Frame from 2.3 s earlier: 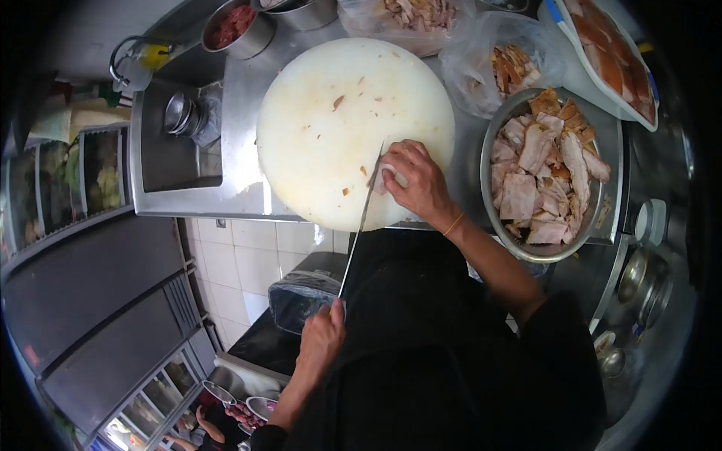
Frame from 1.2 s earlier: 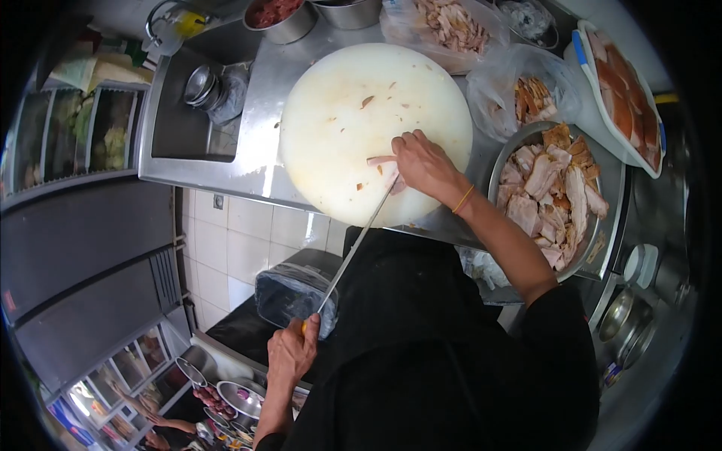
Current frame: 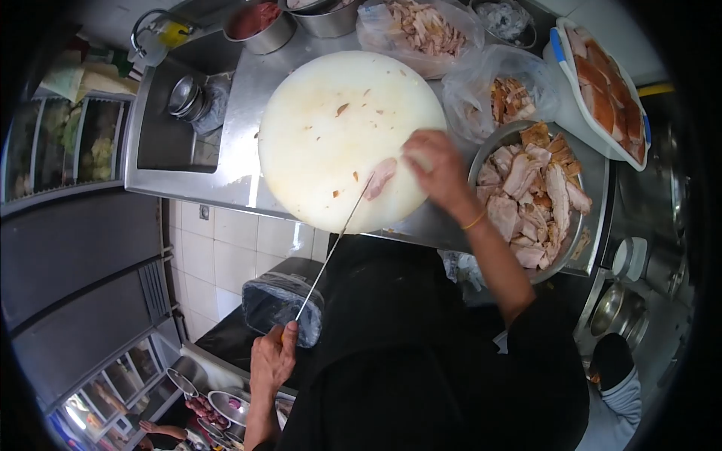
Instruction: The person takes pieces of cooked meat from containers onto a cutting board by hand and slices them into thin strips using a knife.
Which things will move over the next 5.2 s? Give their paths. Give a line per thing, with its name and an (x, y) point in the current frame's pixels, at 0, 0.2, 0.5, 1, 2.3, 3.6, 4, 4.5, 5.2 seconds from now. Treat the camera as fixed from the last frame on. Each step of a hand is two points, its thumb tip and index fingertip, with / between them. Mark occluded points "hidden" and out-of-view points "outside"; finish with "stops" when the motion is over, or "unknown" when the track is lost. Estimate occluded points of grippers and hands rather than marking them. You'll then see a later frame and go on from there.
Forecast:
long knife with yellow handle: (322, 271) (328, 264) (330, 265) (338, 250) (344, 252) (334, 232) (378, 109) (319, 162) (314, 177)
small piece of cooked pork: (380, 178) (374, 185) (376, 185) (375, 181) (379, 173) (369, 137) (440, 28) hidden hidden
left hand: (292, 322)/(286, 343) (304, 311)/(299, 332) (308, 313)/(304, 334) (311, 302)/(308, 322) (321, 298)/(315, 318) (306, 255)/(312, 293) (355, 117)/(356, 165) (294, 185)/(303, 224) (289, 202)/(301, 238)
right hand: (409, 158)/(408, 148) (380, 176)/(379, 169) (382, 175)/(381, 168) (386, 174)/(385, 168) (395, 173)/(393, 169) (363, 151)/(369, 127) (436, 32)/(435, 22) (498, 167)/(504, 157) (496, 225)/(519, 223)

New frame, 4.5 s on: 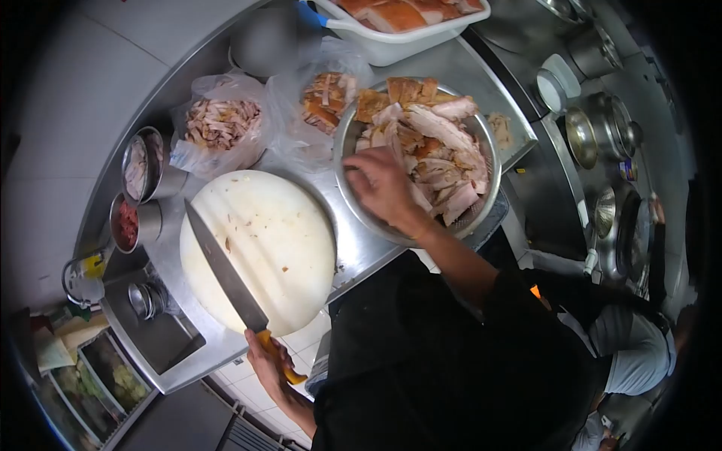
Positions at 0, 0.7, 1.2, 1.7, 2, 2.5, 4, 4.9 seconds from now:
long knife with yellow handle: (243, 299) (250, 311) (251, 325) (301, 339) (269, 336) (287, 333) (312, 328) (300, 306)
flat slab of cooked pork: hidden (402, 204) (402, 204) (395, 209) (290, 262) (283, 284) stops
left hand: (242, 329)/(273, 344) (251, 340)/(281, 351) (257, 355)/(288, 365) (292, 369)/(313, 387) (274, 368)/(300, 382) (304, 375)/(325, 386) (326, 381)/(339, 392) (312, 350)/(326, 362)
right hand: (355, 176)/(349, 165) (406, 208)/(422, 187) (401, 209)/(421, 193) (403, 207)/(409, 199) (322, 249)/(302, 243) (293, 275)/(277, 268) (289, 269)/(284, 263) (291, 267)/(286, 263)

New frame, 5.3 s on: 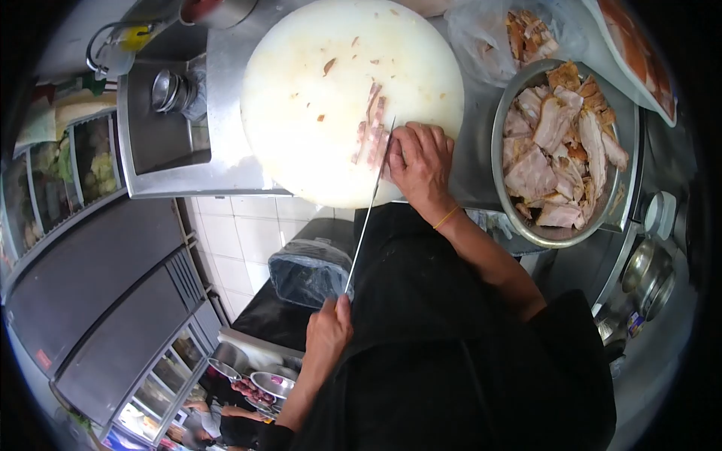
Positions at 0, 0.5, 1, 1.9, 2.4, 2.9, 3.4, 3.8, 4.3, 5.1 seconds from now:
long knife with yellow handle: (364, 225) (369, 221) (377, 202) (376, 222) (379, 199) (375, 228) (344, 180) (315, 230) (340, 226) (382, 65)
flat slab of cooked pork: (389, 152) (393, 153) (393, 152) (393, 152) (390, 154) (388, 146) (381, 140) (366, 134) (348, 116) outside
left hand: (345, 295)/(340, 312) (344, 291)/(338, 308) (350, 270)/(346, 290) (352, 288)/(350, 307) (358, 254)/(353, 276) (348, 292)/(344, 313) (321, 241)/(331, 269) (294, 259)/(313, 296) (317, 252)/(332, 287) (350, 84)/(370, 143)
right hand: (398, 142)/(398, 132) (401, 147)/(403, 137) (409, 152)/(410, 140) (412, 151)/(413, 140) (414, 155)/(414, 142) (411, 156)/(416, 141) (403, 164)/(402, 138) (392, 133)/(363, 109) (332, 134)/(344, 106) outside

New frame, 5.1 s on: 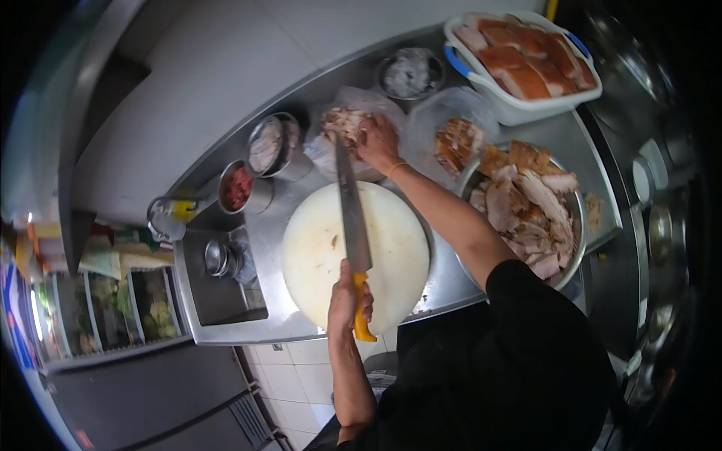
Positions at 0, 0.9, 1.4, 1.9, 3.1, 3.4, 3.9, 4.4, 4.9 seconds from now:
long knife with yellow handle: (357, 239) (342, 299) (336, 315) (330, 318) (336, 325) (335, 325) (328, 332) (330, 332) (325, 342)
square pork slab with browned underside: hidden (499, 260) (504, 267) (406, 269) (374, 279) (372, 277) (377, 244) (373, 252) (374, 258)
left hand: (341, 258)/(365, 289) (329, 322)/(354, 342) (324, 338)/(349, 358) (323, 344)/(349, 365) (329, 349)/(354, 367) (328, 349)/(352, 366) (322, 355)/(348, 374) (326, 357)/(350, 377) (324, 364)/(349, 382)
right hand: (358, 136)/(358, 122) (500, 263)/(505, 241) (509, 262)/(516, 245) (428, 277)/(413, 264) (389, 295)/(383, 260) (382, 293)/(385, 264) (394, 227)/(408, 230) (390, 257)/(362, 245) (387, 256)/(375, 243)

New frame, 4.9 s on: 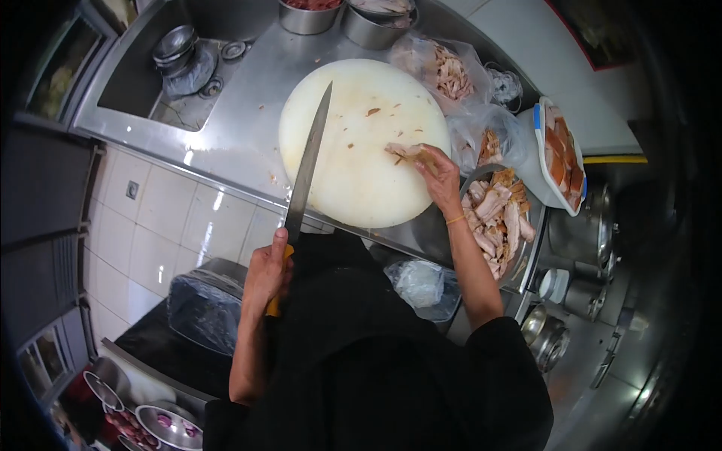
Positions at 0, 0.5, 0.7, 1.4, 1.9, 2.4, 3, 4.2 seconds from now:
long knife with yellow handle: (299, 197) (283, 195) (290, 194) (352, 217) (345, 223) (328, 202) (339, 227) (336, 200)
square pork slab with browned underside: (410, 156) (414, 171) (413, 173) (408, 180) (422, 168) (428, 176) (431, 188) (431, 188)
left hand: (281, 225)/(287, 268) (264, 219)/(269, 262) (270, 219)/(271, 263) (329, 265)/(311, 294) (330, 274)/(316, 303) (317, 245)/(305, 282) (327, 276)/(314, 308) (329, 239)/(316, 272)
right hand: (414, 164)/(415, 146) (422, 187)/(424, 168) (416, 192)/(421, 173) (381, 171)/(387, 160) (380, 171)/(385, 160) (384, 173)/(389, 159) (364, 166)/(370, 152) (383, 157)/(383, 151)

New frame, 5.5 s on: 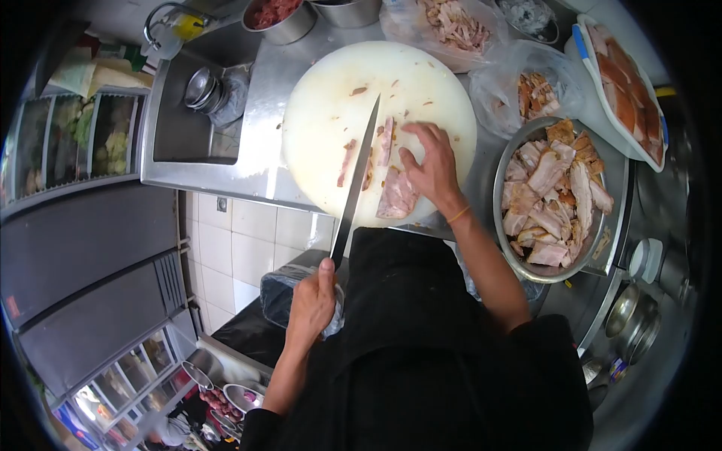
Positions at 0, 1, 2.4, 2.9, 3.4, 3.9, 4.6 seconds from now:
long knife with yellow handle: (347, 214) (337, 240) (348, 222) (349, 205) (358, 233) (364, 252) (348, 213)
left hand: (325, 260)/(330, 290) (318, 291)/(322, 316) (335, 265)/(333, 291) (334, 234)/(339, 263) (342, 275)/(339, 296) (340, 311)/(335, 333) (326, 257)/(334, 288)
right hand: (407, 153)/(403, 136) (370, 160)/(371, 153) (373, 153)/(368, 147) (372, 160)/(372, 162) (403, 193)/(403, 178) (399, 185)/(400, 173) (407, 172)/(405, 160)

